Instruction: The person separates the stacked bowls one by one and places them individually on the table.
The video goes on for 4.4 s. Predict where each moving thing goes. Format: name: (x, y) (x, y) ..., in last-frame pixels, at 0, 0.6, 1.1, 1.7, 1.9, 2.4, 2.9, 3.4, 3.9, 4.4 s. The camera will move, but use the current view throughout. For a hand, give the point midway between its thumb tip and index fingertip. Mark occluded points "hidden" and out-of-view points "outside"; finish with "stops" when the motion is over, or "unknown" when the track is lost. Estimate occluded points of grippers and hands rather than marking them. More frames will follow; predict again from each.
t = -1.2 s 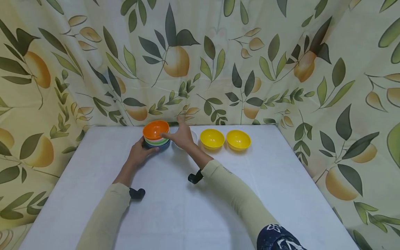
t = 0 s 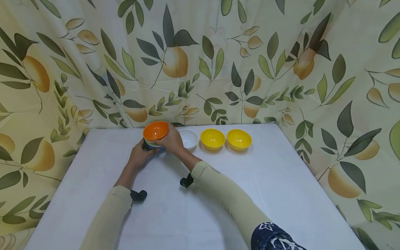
orange bowl: (156, 131) (156, 132) (156, 132) (156, 130) (156, 129) (157, 129) (161, 134) (163, 143) (164, 150) (166, 156)
right hand: (167, 132) (166, 131) (165, 131) (165, 130) (165, 129) (168, 128) (171, 134) (175, 142) (175, 150) (176, 155)

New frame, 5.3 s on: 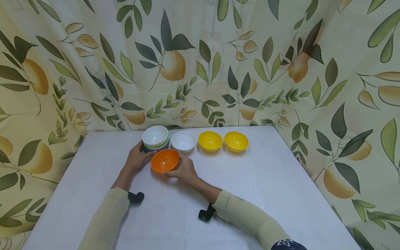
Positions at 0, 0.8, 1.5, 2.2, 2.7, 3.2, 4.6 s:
right hand: (175, 160) (175, 162) (177, 162) (179, 162) (177, 153) (172, 140) (162, 136)

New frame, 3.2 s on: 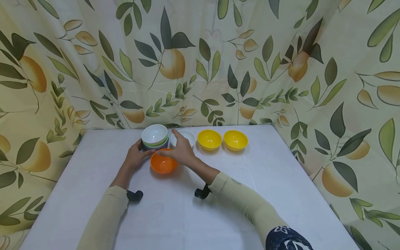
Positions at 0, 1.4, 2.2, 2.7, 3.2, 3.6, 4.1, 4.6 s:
white bowl: (154, 134) (154, 134) (154, 134) (153, 131) (154, 130) (159, 134) (170, 140) (181, 147)
right hand: (172, 139) (161, 134) (163, 135) (162, 133) (163, 132) (170, 134) (178, 141) (190, 148)

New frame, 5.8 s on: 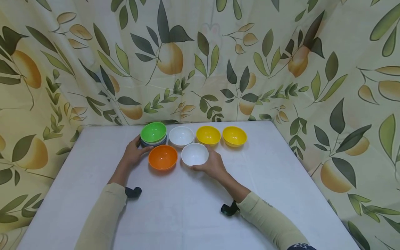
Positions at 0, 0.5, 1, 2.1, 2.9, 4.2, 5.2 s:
right hand: (202, 155) (204, 156) (204, 156) (205, 157) (196, 140) (167, 121) (160, 133)

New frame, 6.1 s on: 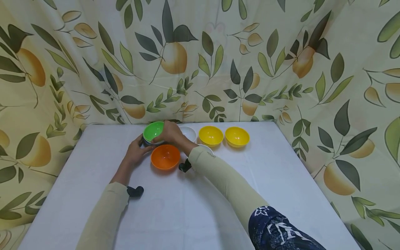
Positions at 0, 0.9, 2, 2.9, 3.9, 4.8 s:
green bowl: (155, 131) (153, 127) (169, 137) (195, 146) (222, 152) (229, 156)
right hand: (165, 134) (161, 130) (178, 137) (205, 146) (228, 153) (237, 157)

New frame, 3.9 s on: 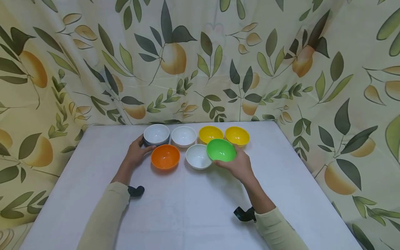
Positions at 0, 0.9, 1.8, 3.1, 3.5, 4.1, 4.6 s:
green bowl: (221, 151) (229, 156) stops
right hand: (228, 152) (237, 156) (236, 157) (223, 146) (209, 142) (190, 127) (174, 121)

